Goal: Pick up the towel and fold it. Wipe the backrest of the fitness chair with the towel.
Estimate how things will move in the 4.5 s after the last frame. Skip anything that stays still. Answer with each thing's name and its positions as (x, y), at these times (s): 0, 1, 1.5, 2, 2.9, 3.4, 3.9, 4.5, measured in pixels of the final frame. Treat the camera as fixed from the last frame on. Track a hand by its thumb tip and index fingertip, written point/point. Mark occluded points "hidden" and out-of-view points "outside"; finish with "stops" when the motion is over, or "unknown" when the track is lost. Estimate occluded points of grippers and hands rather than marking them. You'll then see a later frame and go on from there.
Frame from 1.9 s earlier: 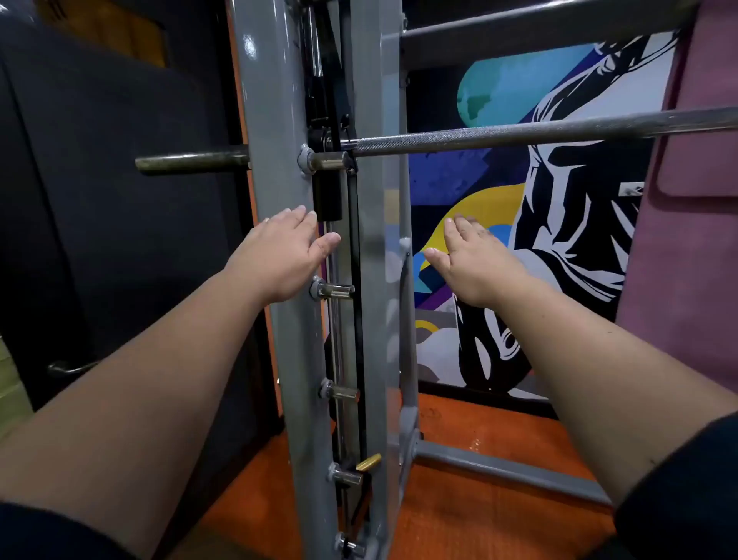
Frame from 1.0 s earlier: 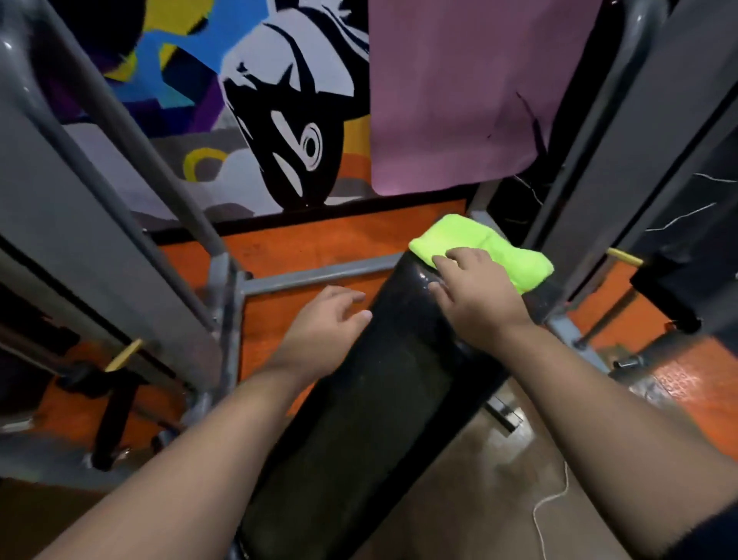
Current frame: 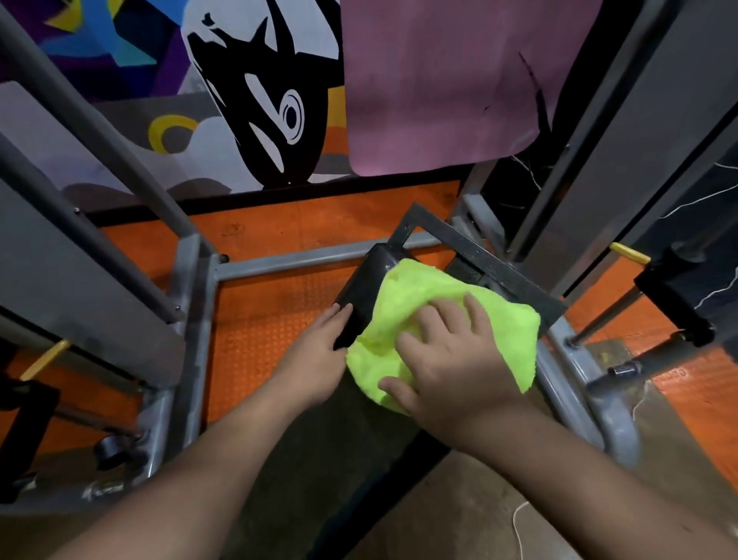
neon green towel: (441, 323) (433, 341) (423, 337) (381, 329) (388, 327) (369, 288) (366, 301) (328, 290)
left hand: (348, 345)/(350, 300) (383, 331)/(389, 254) (355, 305)/(358, 307) (366, 299)/(349, 312) (313, 398)/(311, 357) stops
right hand: (398, 384)/(420, 357) (491, 334)/(498, 292) (497, 294)/(498, 297) (418, 322)/(422, 296) (405, 372)/(375, 316) (390, 323)/(367, 275) (397, 324)/(369, 286) (343, 321)/(317, 279)

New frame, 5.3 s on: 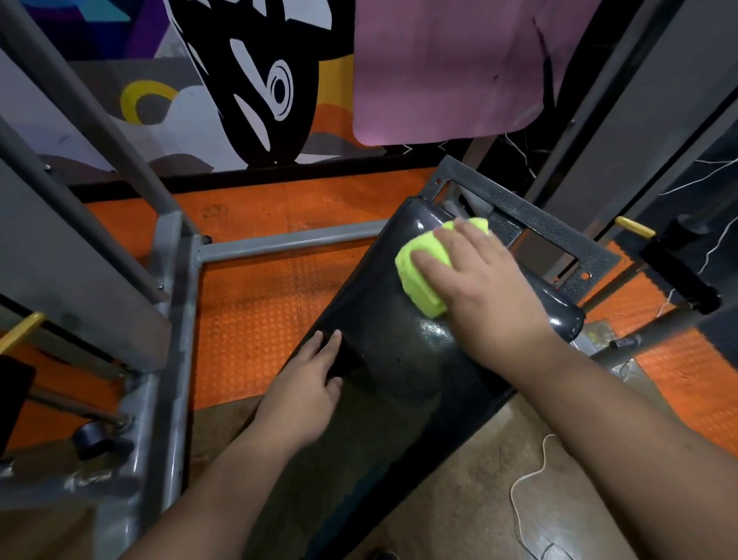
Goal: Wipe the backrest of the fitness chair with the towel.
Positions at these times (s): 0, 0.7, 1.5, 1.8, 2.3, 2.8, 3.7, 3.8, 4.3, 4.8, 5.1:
neon green towel: (429, 266) (449, 260) (467, 335) (469, 350) (480, 346) (478, 369) (429, 378) (448, 397) (398, 382) (408, 375) (401, 369)
left hand: (340, 371)/(338, 323) (337, 373)/(335, 322) (335, 377)/(338, 324) (333, 378)/(337, 325) (331, 380)/(336, 324) (331, 384)/(338, 329) (341, 377)/(346, 343) (343, 388)/(348, 348) (344, 386)/(344, 342) (332, 389)/(326, 353) (329, 405)/(329, 372)
right hand: (454, 297)/(428, 251) (462, 297)/(444, 244) (488, 371)/(460, 323) (483, 384)/(456, 339) (487, 373)/(470, 335) (489, 394)/(467, 363) (445, 401)/(422, 366) (465, 414)/(436, 378) (424, 414)/(393, 382) (430, 394)/(399, 361) (422, 388)/(391, 355)

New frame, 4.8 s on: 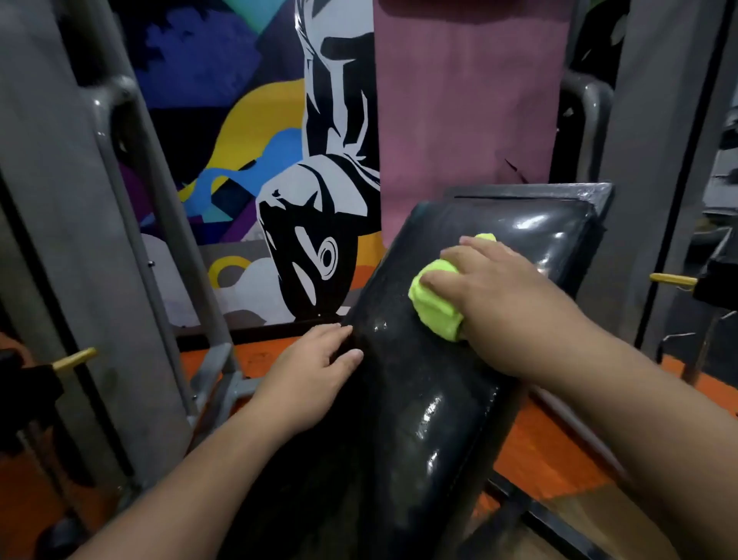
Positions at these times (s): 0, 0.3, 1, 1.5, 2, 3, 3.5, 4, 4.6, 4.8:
neon green towel: (438, 296) (430, 295) (423, 273) (432, 267) (432, 272) (404, 272) (365, 275) (367, 284) (355, 300) (355, 288)
left hand: (359, 346)/(354, 318) (356, 370)/(357, 349) (341, 382)/(357, 341) (343, 383)/(359, 341) (342, 385)/(361, 343) (340, 388)/(359, 340) (338, 386)/(353, 336) (341, 388)/(358, 338) (333, 393)/(358, 344) (324, 386)/(357, 349)
right hand: (468, 319)/(426, 278) (458, 319)/(418, 279) (450, 289)/(411, 261) (451, 264)/(414, 239) (452, 268)/(411, 251) (423, 264)/(386, 255) (381, 272)/(353, 259) (383, 275)/(350, 267) (376, 292)/(339, 282) (368, 285)/(342, 271)

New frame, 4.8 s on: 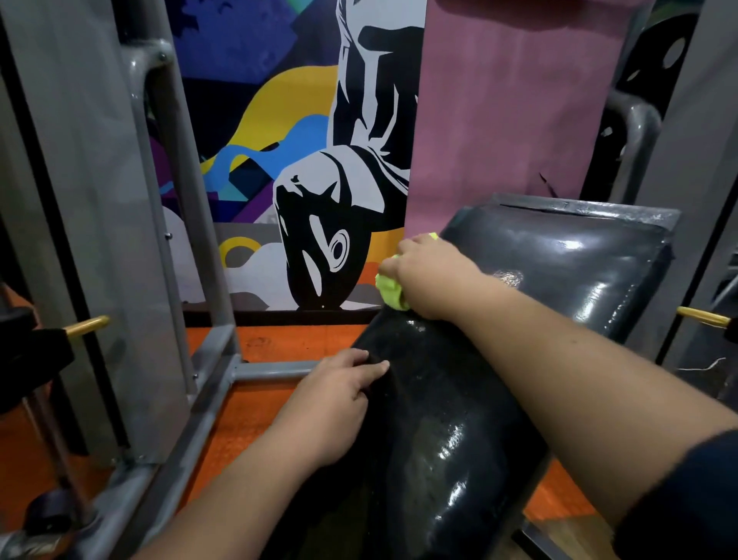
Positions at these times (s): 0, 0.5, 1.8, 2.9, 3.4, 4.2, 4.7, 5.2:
neon green towel: (393, 288) (411, 304) (432, 313) (431, 332) (464, 319) (469, 353) (487, 341) (503, 390)
left hand: (355, 388)/(392, 353) (347, 392)/(384, 351) (351, 398)/(384, 355) (350, 402)/(380, 353) stops
right hand: (408, 287)/(381, 268) (435, 298)/(396, 277) (452, 310)/(417, 287) (456, 351)/(419, 317) (488, 336)/(450, 294) (513, 413)/(465, 355) (523, 380)/(482, 327) (535, 418)/(494, 370)

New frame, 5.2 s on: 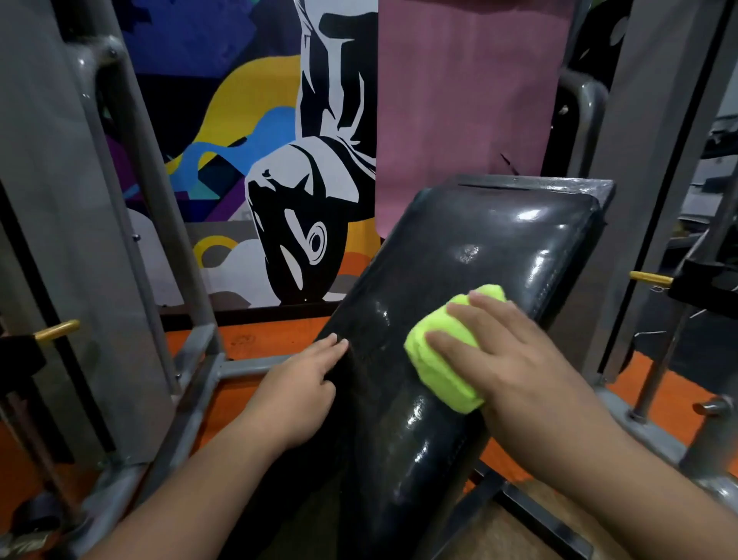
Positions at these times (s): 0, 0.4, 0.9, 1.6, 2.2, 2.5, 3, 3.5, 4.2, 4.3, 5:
neon green towel: (447, 349) (465, 338) (449, 357) (460, 378) (438, 345) (431, 340) (410, 365) (393, 327) (373, 322) (381, 340) (385, 316)
left hand: (320, 381)/(347, 330) (323, 381)/(347, 329) (320, 379)/(343, 328) (318, 380)/(344, 332) (316, 378)/(341, 329) (319, 378)/(342, 330) (319, 381)/(342, 332) (300, 390)/(322, 351) (302, 407)/(320, 361) stops
right hand: (475, 370)/(439, 332) (486, 369)/(456, 321) (465, 382)/(441, 344) (484, 402)/(453, 365) (474, 361)/(431, 330) (479, 360)/(427, 323) (456, 384)/(404, 353) (428, 349)/(381, 309) (411, 343)/(367, 318) (425, 363)/(376, 337) (407, 312)/(366, 294)

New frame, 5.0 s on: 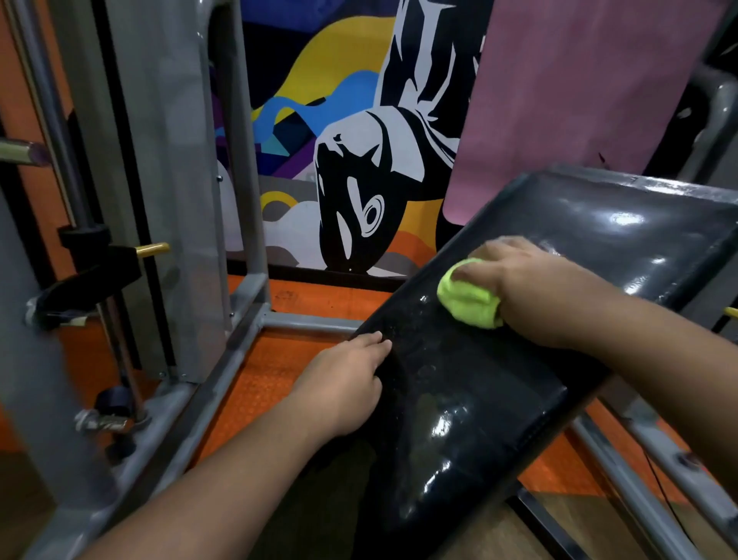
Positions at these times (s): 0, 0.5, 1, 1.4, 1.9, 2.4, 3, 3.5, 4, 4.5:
neon green towel: (468, 296) (426, 292) (431, 282) (418, 271) (411, 286) (392, 280) (396, 291) (396, 307) (417, 297) (414, 326)
left hand: (370, 370)/(392, 330) (369, 369)/(389, 327) (373, 371)/(391, 325) (370, 369)/(390, 325) (371, 374)/(393, 328) (369, 374)/(390, 326) (368, 378)/(391, 329) (365, 377)/(388, 328) (341, 373)/(364, 336) (349, 399)/(377, 358)
right hand: (492, 296)/(453, 269) (446, 301)/(410, 273) (450, 281)/(415, 256) (438, 267)/(404, 246) (434, 278)/(392, 265) (411, 280)/(381, 258) (415, 287)/(379, 265) (419, 310)/(384, 287) (435, 308)/(404, 275) (438, 339)/(403, 306)

